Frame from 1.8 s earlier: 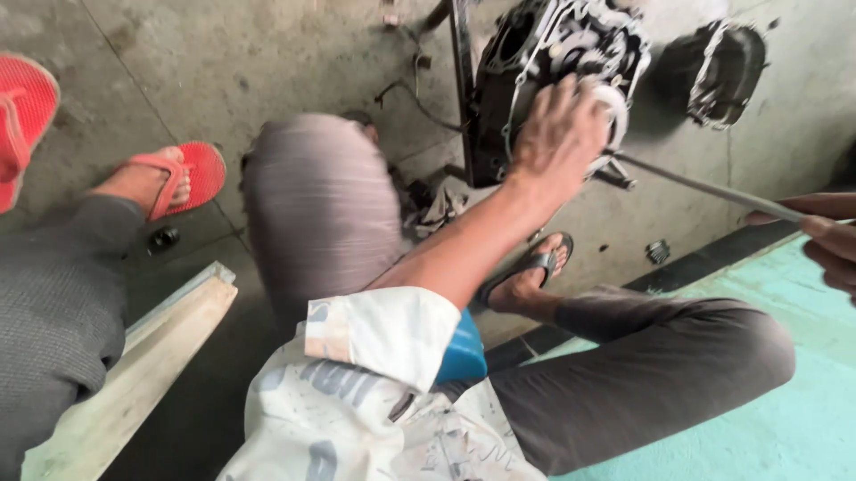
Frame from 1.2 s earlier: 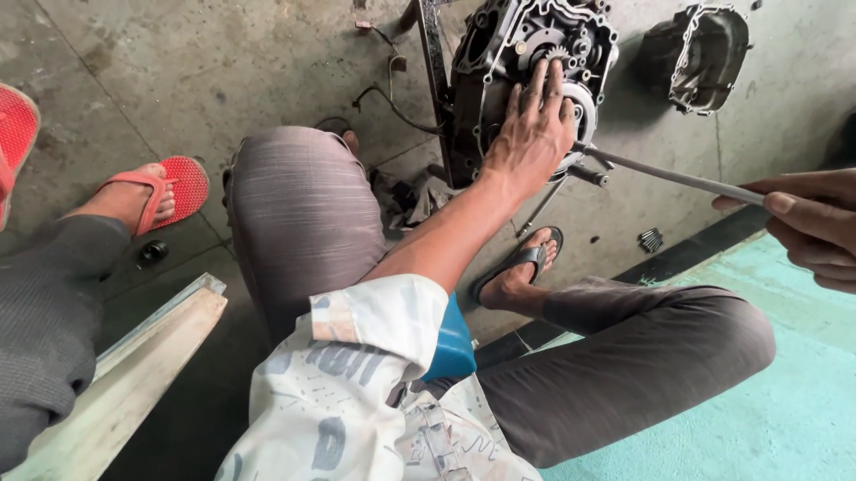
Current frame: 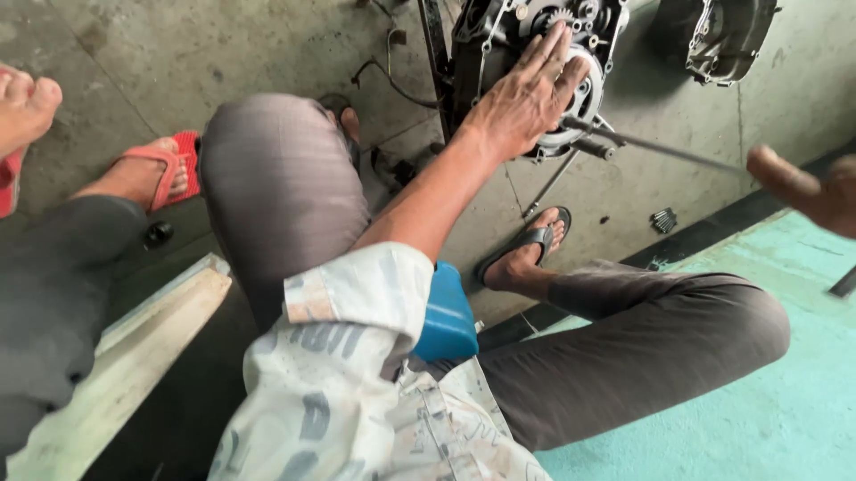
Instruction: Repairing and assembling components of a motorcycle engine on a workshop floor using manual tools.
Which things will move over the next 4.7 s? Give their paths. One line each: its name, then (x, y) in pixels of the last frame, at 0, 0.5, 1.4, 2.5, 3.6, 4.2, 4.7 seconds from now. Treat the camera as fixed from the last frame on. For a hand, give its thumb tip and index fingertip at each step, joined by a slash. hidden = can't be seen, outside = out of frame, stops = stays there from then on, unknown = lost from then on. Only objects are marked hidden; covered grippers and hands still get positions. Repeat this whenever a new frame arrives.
long steel T-handle socket wrench: (737, 162) (768, 154) (740, 178) (713, 149) (711, 161) (706, 148) (698, 138)
left hand: (541, 94)/(583, 49) (673, 151)/(665, 118) (548, 116)/(564, 85) (670, 138)/(661, 145) (657, 137)/(648, 149) (635, 138)/(641, 134) (637, 141)/(639, 137)

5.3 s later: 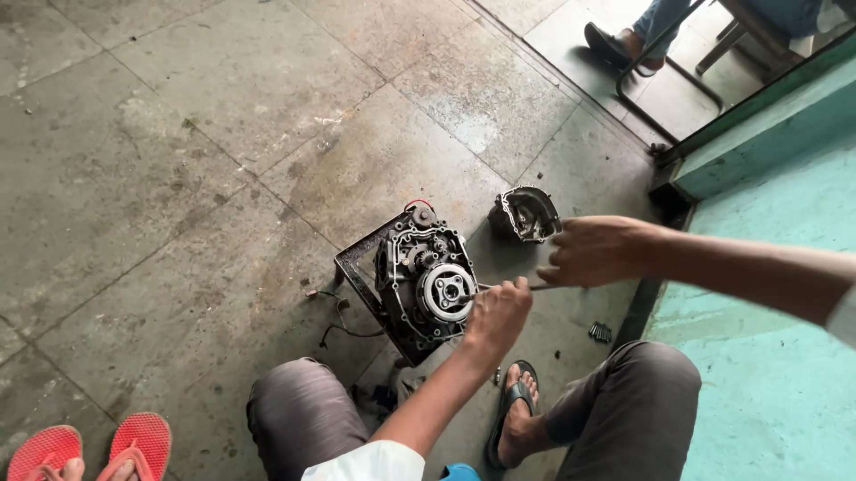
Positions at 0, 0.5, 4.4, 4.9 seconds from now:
long steel T-handle socket wrench: (535, 287) (545, 276) (597, 249) (568, 252)
left hand: (511, 291)/(514, 288) (511, 288)/(514, 286) (566, 255)/(562, 255) (541, 256)/(541, 262)
right hand: (574, 273)/(543, 266) (566, 236)/(565, 234) (630, 233)/(632, 246) (571, 240)/(578, 241)

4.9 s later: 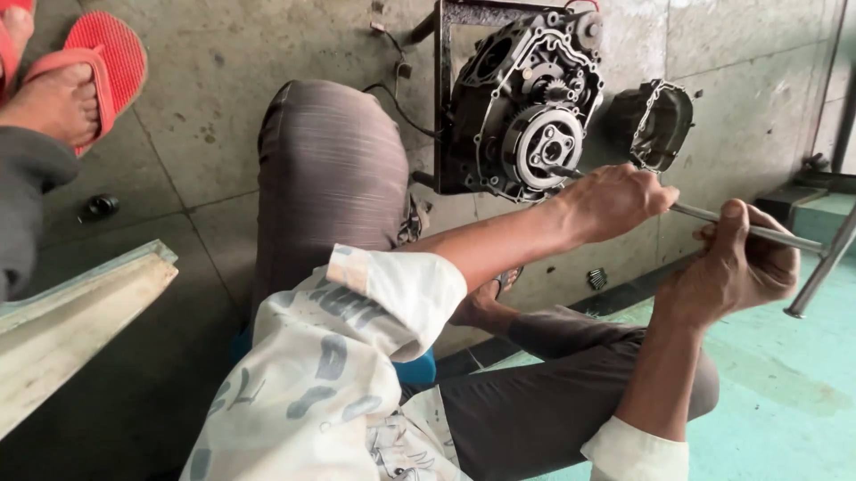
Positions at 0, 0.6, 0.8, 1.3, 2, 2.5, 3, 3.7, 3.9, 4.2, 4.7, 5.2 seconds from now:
long steel T-handle socket wrench: (702, 215) (693, 208) (699, 209) (680, 196) (708, 207) (699, 216) (717, 193) (716, 206) (703, 195) (703, 198) (715, 217) (754, 203)
left hand: (658, 195)/(649, 200) (674, 201)/(646, 205) (669, 214)/(654, 199) (658, 221)/(658, 194) (663, 211)/(666, 192) (645, 205)/(667, 185) (668, 196)/(662, 187) (670, 202)/(660, 194) (669, 199)/(667, 181) (678, 206)/(684, 188) (660, 215)/(717, 188) (704, 199)/(711, 189)
right hand: (731, 207)/(737, 215) (723, 203)/(729, 211) (743, 204)/(750, 201) (803, 205)/(766, 232) (827, 258)/(809, 228) (803, 242)/(767, 209) (788, 232)/(800, 155) (851, 207)/outside (750, 241)/(767, 189) (743, 247)/(745, 194) (760, 210)/(758, 185) (761, 218)/(796, 184)

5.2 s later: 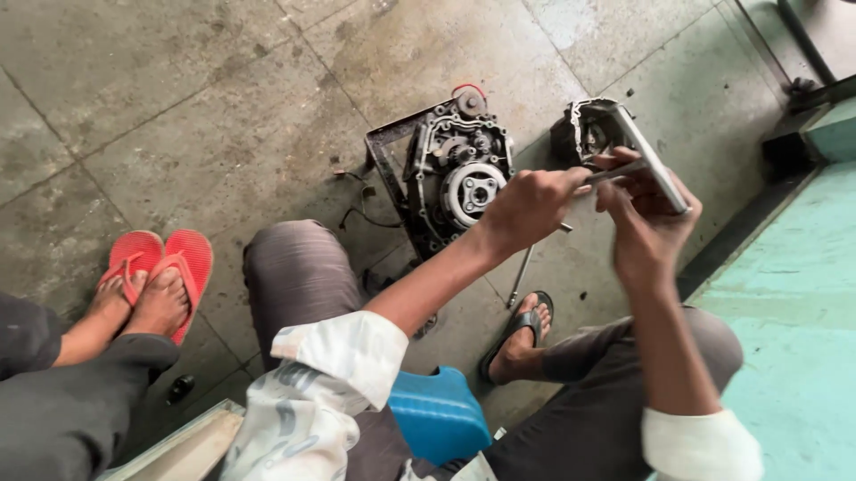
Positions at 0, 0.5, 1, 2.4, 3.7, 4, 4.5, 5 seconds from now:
long steel T-handle socket wrench: (599, 175) (570, 186) (615, 159) (603, 186) (592, 172) (601, 180) stops
left hand: (575, 187)/(578, 178) (580, 123)/(620, 55) (639, 209)/(620, 191) (610, 185)/(607, 171) (592, 187)/(589, 170) (595, 193)/(586, 185) stops
right hand: (592, 186)/(606, 152) (604, 154)/(598, 155) (596, 147)/(596, 131) (536, 182)/(543, 176) (618, 187)/(602, 164) (599, 178)/(583, 157) (660, 189)/(625, 166) (628, 148)/(615, 108)

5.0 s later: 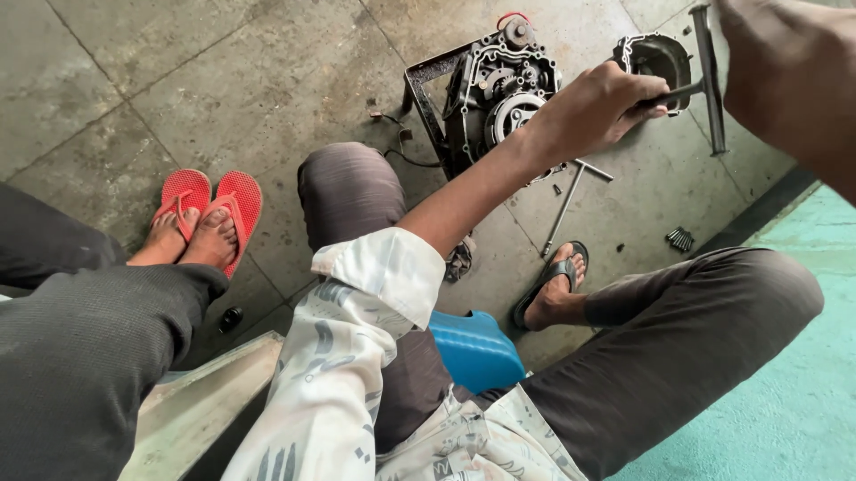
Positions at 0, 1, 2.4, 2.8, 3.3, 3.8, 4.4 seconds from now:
long steel T-handle socket wrench: (669, 95) (654, 91) (653, 114) (657, 108) (650, 113) (667, 107) (668, 98)
left hand: (663, 113)/(658, 105) (649, 121)/(648, 115) (636, 129)/(642, 123) (641, 135)/(640, 119) (643, 136)/(639, 122) (645, 128)/(640, 109) (540, 189)/(537, 172)
right hand: (710, 49)/(697, 2) (711, 67)/(672, 48) (723, 109)/(679, 93) (718, 54)/(715, 7) (712, 119)/(685, 102) (667, 118)/(692, 74) (712, 78)/(706, 81)

